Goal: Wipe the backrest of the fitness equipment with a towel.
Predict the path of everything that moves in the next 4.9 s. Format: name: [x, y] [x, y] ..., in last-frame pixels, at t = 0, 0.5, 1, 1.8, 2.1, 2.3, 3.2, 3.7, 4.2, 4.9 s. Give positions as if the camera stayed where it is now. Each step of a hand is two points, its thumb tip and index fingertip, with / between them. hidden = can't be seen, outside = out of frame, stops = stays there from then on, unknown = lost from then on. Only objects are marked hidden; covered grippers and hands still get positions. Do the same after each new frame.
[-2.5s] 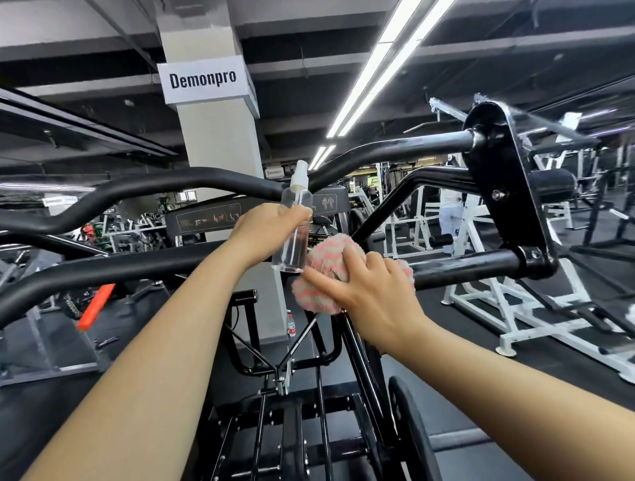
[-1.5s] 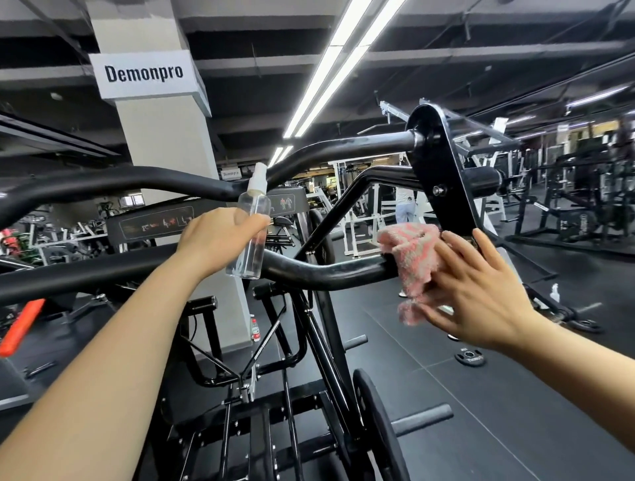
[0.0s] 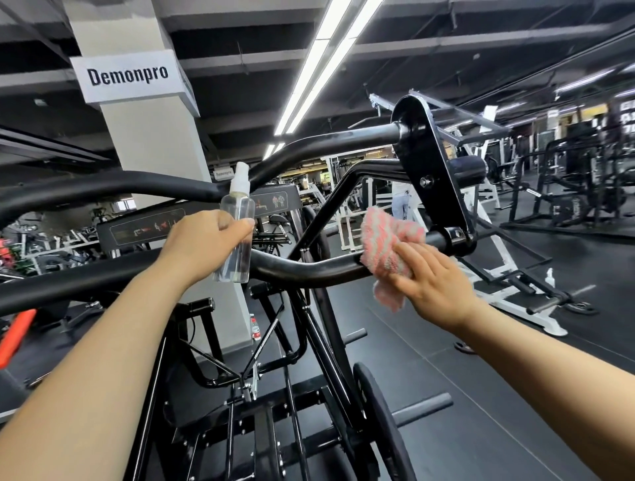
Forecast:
clear spray bottle: [235, 230] [236, 230] [238, 231] [243, 228] [243, 227] [242, 226] [161, 244] [203, 253] [312, 287] [422, 257]
pink striped towel: [389, 250] [397, 290] [422, 263] [378, 257] [364, 264] [338, 272] [276, 287] [306, 265] [250, 258] [438, 283]
left hand: [254, 216]/[227, 243] [250, 216]/[237, 241] [258, 215]/[233, 240] [253, 213]/[235, 240] [253, 212]/[236, 240] [252, 210]/[237, 235] [163, 224]/[187, 226] [210, 227]/[225, 242] [344, 269]/[318, 265] [453, 239]/[422, 257]
right hand: [399, 266]/[392, 262] [436, 263]/[434, 257] [418, 222]/[415, 227] [373, 240]/[384, 255] [363, 247]/[356, 251] [328, 263]/[315, 266] [203, 291]/[195, 215] [249, 263]/[219, 229] [329, 288]/[320, 271] [444, 276]/[415, 240]

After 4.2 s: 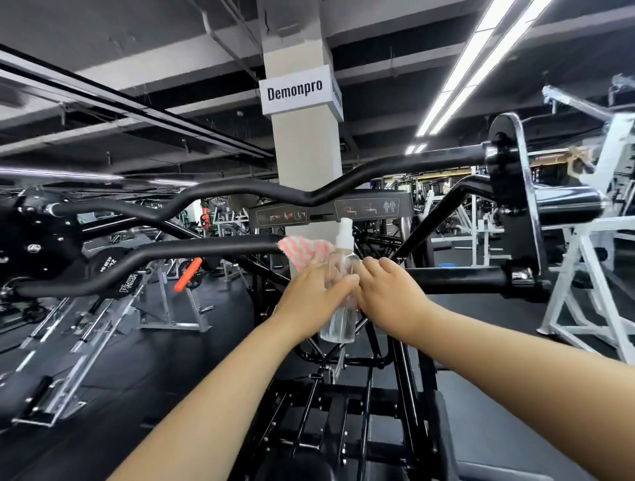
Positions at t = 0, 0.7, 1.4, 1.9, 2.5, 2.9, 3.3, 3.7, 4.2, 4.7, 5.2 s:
clear spray bottle: [340, 288] [455, 288] [314, 246] [278, 237] [277, 240] [276, 241] [276, 242] [276, 242] [201, 265] [286, 272] outside
pink striped towel: [308, 254] [478, 320] [443, 309] [468, 294] [353, 297] [313, 236] [394, 273] [413, 341] [252, 238] [334, 280] [488, 335]
left hand: [360, 278]/[359, 271] [488, 276]/[466, 289] [321, 228]/[326, 248] [295, 219]/[293, 239] [289, 226]/[294, 242] [286, 224]/[287, 244] [288, 227]/[291, 242] [288, 225]/[294, 236] [219, 243]/[225, 252] [286, 250]/[300, 247] [349, 477]/[364, 452]
right hand: [368, 294]/[366, 277] [477, 313]/[470, 271] [417, 277]/[449, 280] [438, 265]/[447, 286] [324, 259]/[322, 273] [325, 258]/[307, 244] [406, 304]/[395, 307] [408, 293]/[419, 323] [278, 259]/[255, 239] [357, 284]/[331, 263] [480, 383]/[462, 362]

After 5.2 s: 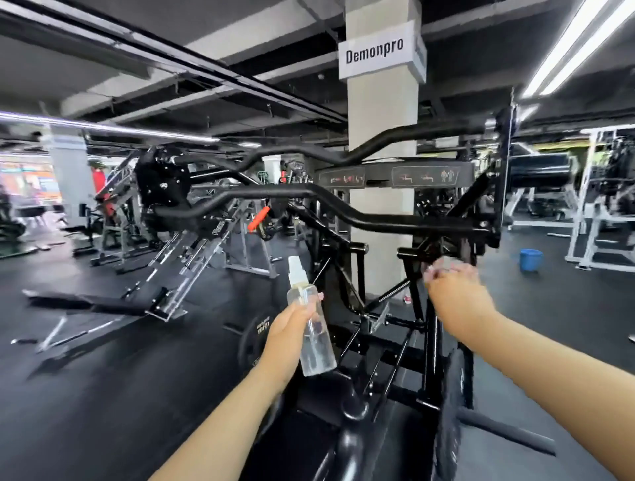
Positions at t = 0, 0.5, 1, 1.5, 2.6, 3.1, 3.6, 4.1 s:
clear spray bottle: [310, 323] outside hidden hidden hidden hidden hidden hidden
pink striped towel: [449, 270] outside hidden hidden hidden hidden hidden hidden
left hand: [312, 309]/[326, 305] outside unknown
right hand: [432, 300]/[426, 288] outside unknown

